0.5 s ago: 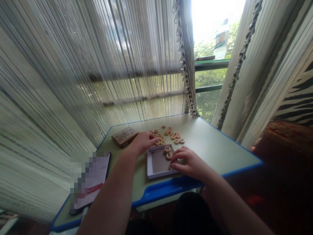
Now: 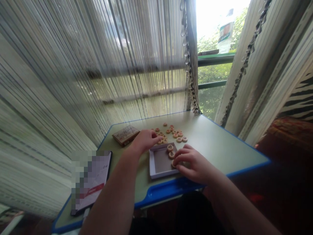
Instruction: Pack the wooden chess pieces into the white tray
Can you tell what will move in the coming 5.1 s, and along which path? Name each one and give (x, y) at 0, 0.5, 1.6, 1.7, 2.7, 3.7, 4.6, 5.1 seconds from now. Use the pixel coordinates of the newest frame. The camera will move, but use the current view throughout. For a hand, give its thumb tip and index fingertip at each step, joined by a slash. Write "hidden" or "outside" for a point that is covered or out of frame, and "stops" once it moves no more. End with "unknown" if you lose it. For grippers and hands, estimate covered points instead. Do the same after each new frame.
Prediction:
round wooden chess piece: hidden hidden (171, 140) (172, 142) (171, 155) (172, 156) (172, 154) (175, 152)
left hand: (162, 138)/(156, 141) (162, 138)/(156, 142) (171, 142)/(170, 140) (172, 143)/(171, 141) (165, 139)/(163, 138) (166, 145)/(165, 147) (166, 145)/(164, 148) (159, 141)/(160, 138)
right hand: (179, 167)/(173, 169) (180, 167)/(173, 169) (177, 152)/(174, 143) (176, 153)/(174, 143) (173, 159)/(172, 155) (174, 157)/(172, 154) (174, 156)/(173, 153) (175, 154)/(173, 149)

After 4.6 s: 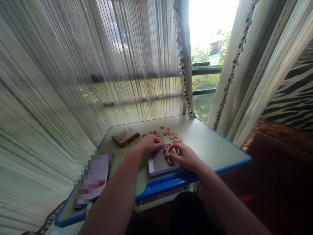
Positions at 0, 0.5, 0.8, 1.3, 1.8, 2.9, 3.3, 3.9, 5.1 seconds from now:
round wooden chess piece: (169, 153) (171, 151) (172, 151) (172, 151) (172, 151) (173, 142) stops
left hand: (163, 145)/(161, 148) (157, 141)/(158, 139) (154, 141)/(157, 140) (146, 140)/(148, 139) (146, 139)/(149, 136) (154, 140)/(161, 140) (154, 142)/(161, 141) (150, 138)/(156, 136) (144, 136)/(149, 131)
right hand: (170, 154)/(169, 152) (172, 153)/(170, 148) (172, 153)/(170, 149) (172, 153)/(170, 151) (172, 152)/(170, 150) (178, 145)/(174, 143) (179, 146)/(174, 144) (177, 141)/(173, 136) (177, 127)/(174, 127)

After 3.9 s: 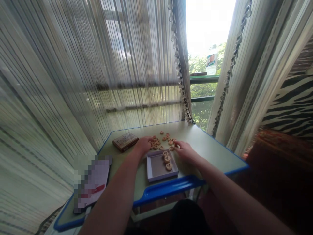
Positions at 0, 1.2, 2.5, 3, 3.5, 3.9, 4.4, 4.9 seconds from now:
round wooden chess piece: hidden hidden hidden hidden hidden hidden (157, 140) (163, 135)
left hand: (149, 143)/(155, 141) (144, 141)/(149, 136) (144, 145)/(148, 142) (155, 144)/(157, 143) (156, 144)/(160, 143) unknown
right hand: (175, 146)/(172, 142) (177, 133)/(173, 132) (172, 148)/(170, 147) (171, 140)/(168, 137) (168, 145)/(162, 146) (169, 144)/(164, 145) (172, 140)/(167, 134) (166, 142)/(163, 138)

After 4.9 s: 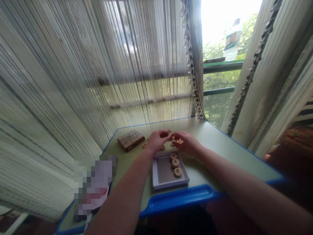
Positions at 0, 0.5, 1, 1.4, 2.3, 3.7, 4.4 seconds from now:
round wooden chess piece: (170, 135) (171, 138) (167, 141) hidden hidden hidden hidden
left hand: (171, 138)/(170, 134) (172, 139)/(170, 135) (166, 140)/(167, 137) (166, 142)/(167, 139) (165, 136)/(162, 132) (139, 153)/(139, 152) (146, 159)/(146, 156)
right hand: (174, 142)/(171, 138) (173, 143)/(172, 138) (173, 145)/(174, 143) (174, 145)/(173, 143) (176, 141)/(173, 133) (178, 141)/(179, 138) (190, 162)/(189, 159)

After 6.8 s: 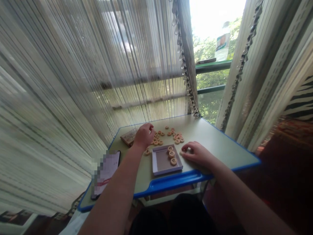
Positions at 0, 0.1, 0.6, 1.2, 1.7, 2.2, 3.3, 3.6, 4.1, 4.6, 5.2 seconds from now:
round wooden chess piece: (182, 152) (182, 152) (184, 143) (183, 145) (184, 146) (184, 150) stops
round wooden chess piece: hidden hidden hidden hidden hidden hidden (152, 143) (171, 145) (174, 147) (176, 148) (174, 160)
left hand: (153, 130)/(153, 130) (157, 134)/(155, 139) (160, 137)/(159, 141) (162, 138)/(162, 141) (161, 138)/(161, 139) (154, 137)/(157, 133) (153, 144)/(152, 143) (170, 147)/(169, 144) (175, 153)/(174, 147) (176, 151)/(178, 148) (164, 139)/(164, 142)
right hand: (182, 154)/(182, 152) (182, 153)/(182, 152) (185, 147)/(184, 144) (184, 147)/(185, 144) (185, 148)/(184, 147) (186, 148)/(184, 145) (184, 151)/(182, 147) (182, 148)/(179, 143) (178, 152)/(174, 149) (178, 153)/(175, 149) (175, 162)/(173, 159)

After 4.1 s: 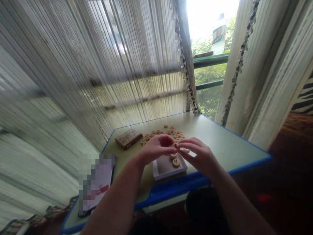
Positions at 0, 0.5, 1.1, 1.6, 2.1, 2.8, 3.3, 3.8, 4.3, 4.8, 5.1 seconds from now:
round wooden chess piece: (176, 146) (179, 148) (176, 161) stops
left hand: (178, 153)/(176, 146) (179, 151)/(180, 148) (164, 138)/(164, 141) (164, 138)/(163, 142) (156, 134)/(156, 137) (149, 135)/(151, 125) (152, 137)/(156, 135) (155, 139)/(160, 138) (157, 136)/(159, 134) (155, 136)/(158, 134) (154, 137)/(158, 135)
right hand: (182, 152)/(177, 148) (182, 153)/(179, 148) (178, 164)/(176, 160) (178, 165)/(176, 159) (179, 163)/(176, 160) (181, 157)/(178, 155) (190, 149)/(187, 148) (181, 126)/(179, 126) (183, 135)/(180, 135) (183, 139)/(183, 138) (185, 141)/(182, 139)

